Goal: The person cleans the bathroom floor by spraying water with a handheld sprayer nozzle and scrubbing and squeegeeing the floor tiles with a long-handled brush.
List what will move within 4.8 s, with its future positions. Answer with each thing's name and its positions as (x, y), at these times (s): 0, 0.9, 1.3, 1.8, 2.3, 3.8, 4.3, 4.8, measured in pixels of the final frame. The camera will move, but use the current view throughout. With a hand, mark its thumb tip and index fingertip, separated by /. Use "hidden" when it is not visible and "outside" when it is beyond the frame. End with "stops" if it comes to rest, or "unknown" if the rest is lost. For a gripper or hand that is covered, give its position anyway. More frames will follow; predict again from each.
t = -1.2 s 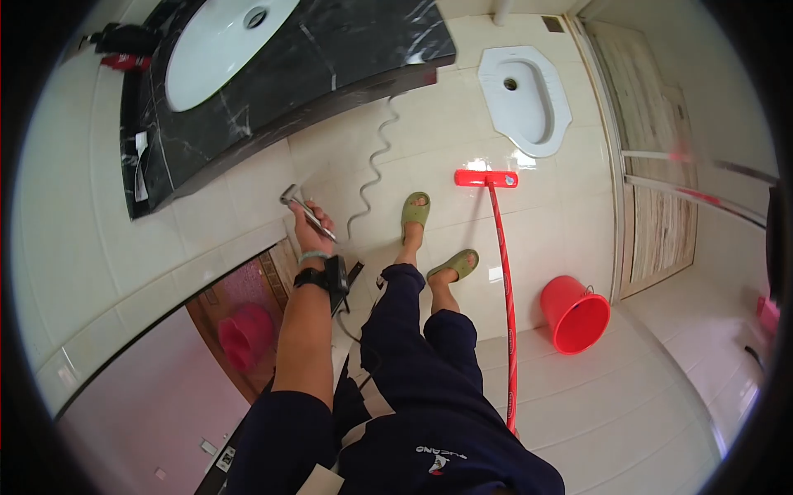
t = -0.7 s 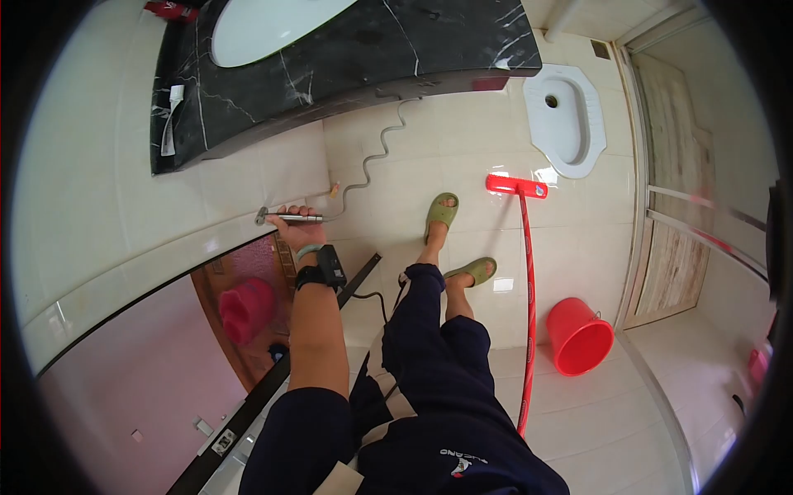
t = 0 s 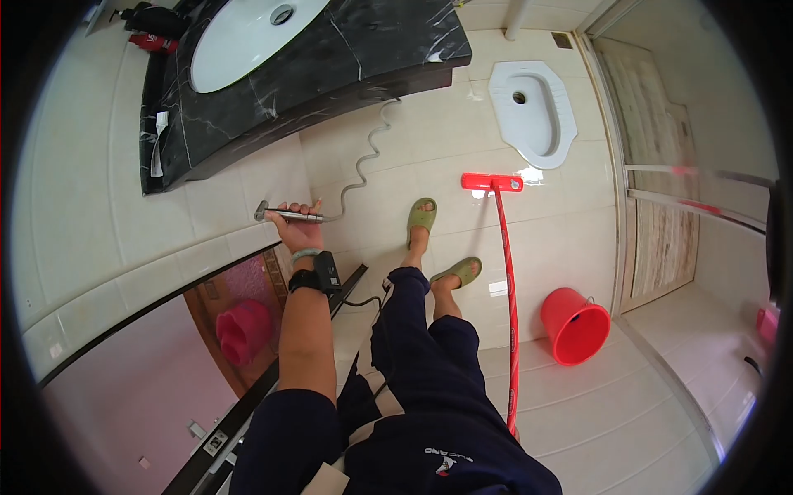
chrome handheld sprayer nozzle: (289, 214) (460, 203) (486, 207) (445, 178) (448, 138) hidden hidden hidden
red long-handled floor brush: (511, 285) (516, 312) (539, 284) (519, 222) (522, 280) hidden hidden hidden
left hand: (265, 214)/(287, 207) (466, 211)/(455, 217) (483, 216)/(478, 225) (446, 182)/(444, 195) (446, 143)/(447, 158) unknown
right hand: (508, 439)/(517, 427) (495, 453)/(506, 441) (525, 401)/(536, 387) (540, 332)/(547, 320) (534, 434)/(545, 423) unknown

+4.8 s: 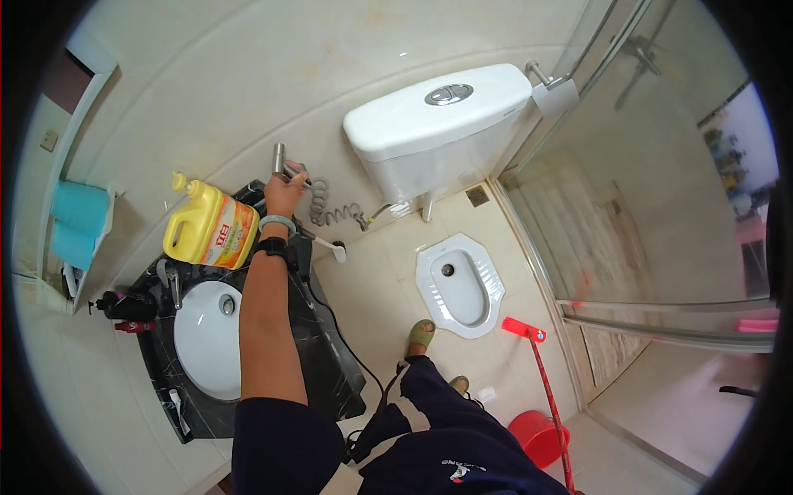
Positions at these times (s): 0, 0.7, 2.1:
red long-handled floor brush: hidden (602, 409) outside

